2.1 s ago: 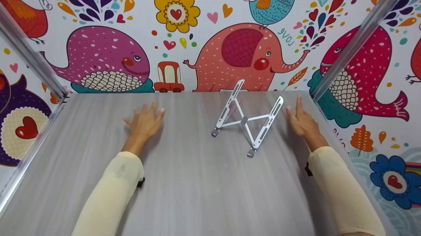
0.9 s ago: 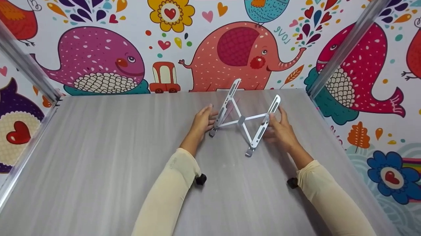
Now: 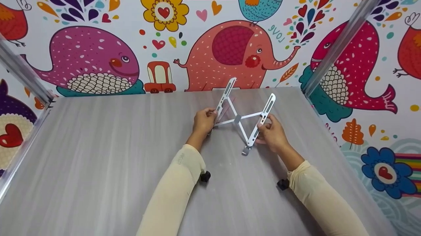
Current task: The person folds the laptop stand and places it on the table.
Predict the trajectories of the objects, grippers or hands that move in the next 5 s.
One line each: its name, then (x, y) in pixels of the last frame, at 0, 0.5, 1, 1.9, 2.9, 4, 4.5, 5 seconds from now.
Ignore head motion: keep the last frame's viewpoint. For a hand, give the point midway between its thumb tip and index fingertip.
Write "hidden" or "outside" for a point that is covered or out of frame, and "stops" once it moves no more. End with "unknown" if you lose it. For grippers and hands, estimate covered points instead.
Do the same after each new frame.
silver folding laptop stand: (237, 119) (233, 120) (221, 119) (210, 122) (210, 121) (211, 119) stops
left hand: (216, 114) (211, 116) (199, 123) (187, 117) (188, 117) (191, 117) (192, 117) (194, 117)
right hand: (258, 123) (256, 121) (242, 117) (229, 116) (230, 116) (228, 116) stops

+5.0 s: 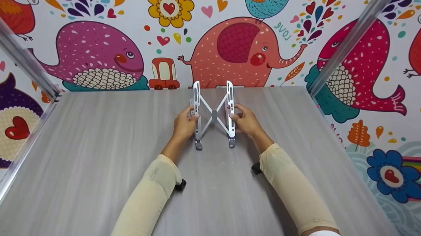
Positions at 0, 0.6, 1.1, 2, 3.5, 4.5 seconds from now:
left hand: (197, 114) (200, 113) (205, 114) (207, 114) (207, 114) (210, 137)
right hand: (229, 114) (227, 114) (223, 115) (217, 115) (214, 115) (212, 85)

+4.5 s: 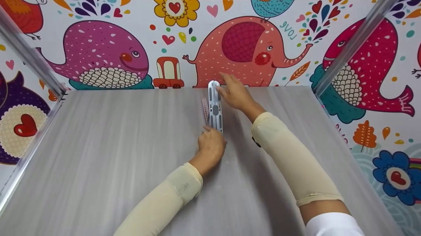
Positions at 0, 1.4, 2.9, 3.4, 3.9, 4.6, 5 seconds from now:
left hand: (214, 136) (215, 137) (199, 139) (197, 135) (194, 132) (192, 135) (189, 141)
right hand: (217, 84) (208, 88) (222, 94) (224, 95) (229, 101) (230, 97) (236, 94)

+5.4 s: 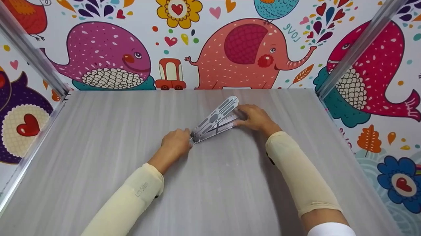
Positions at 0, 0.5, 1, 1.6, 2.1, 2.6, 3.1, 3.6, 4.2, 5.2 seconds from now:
left hand: (188, 144) (189, 145) (188, 146) (186, 144) (186, 140) (184, 132) (184, 124) (185, 122) (185, 122) (199, 122)
right hand: (233, 118) (233, 122) (234, 122) (234, 123) (238, 128) (241, 136) (240, 142) (239, 147) (238, 148) (235, 143)

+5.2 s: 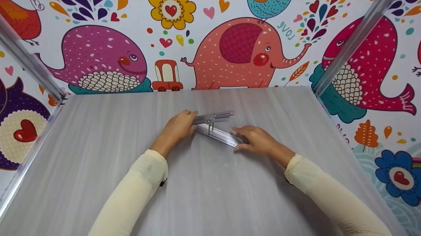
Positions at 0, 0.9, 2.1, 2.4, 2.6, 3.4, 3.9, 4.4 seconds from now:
left hand: (196, 122) (203, 121) (205, 119) (206, 120) (206, 120) (210, 120) stops
right hand: (233, 142) (233, 146) (227, 154) (225, 157) (224, 161) (215, 167) (214, 168) (215, 161)

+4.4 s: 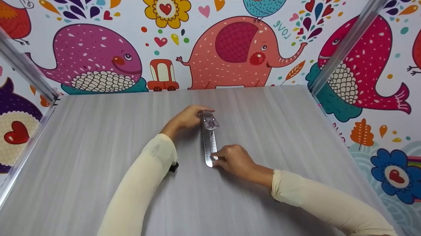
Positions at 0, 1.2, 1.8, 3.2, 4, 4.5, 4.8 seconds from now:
silver folding laptop stand: (209, 128) (209, 128) (209, 127) (209, 134) (208, 138) (209, 137) (208, 132)
left hand: (207, 118) (198, 121) (203, 122) (205, 131) (212, 154) (212, 160) (213, 154)
right hand: (212, 161) (217, 120) (212, 122) (211, 131) (212, 155) (210, 160) (212, 153)

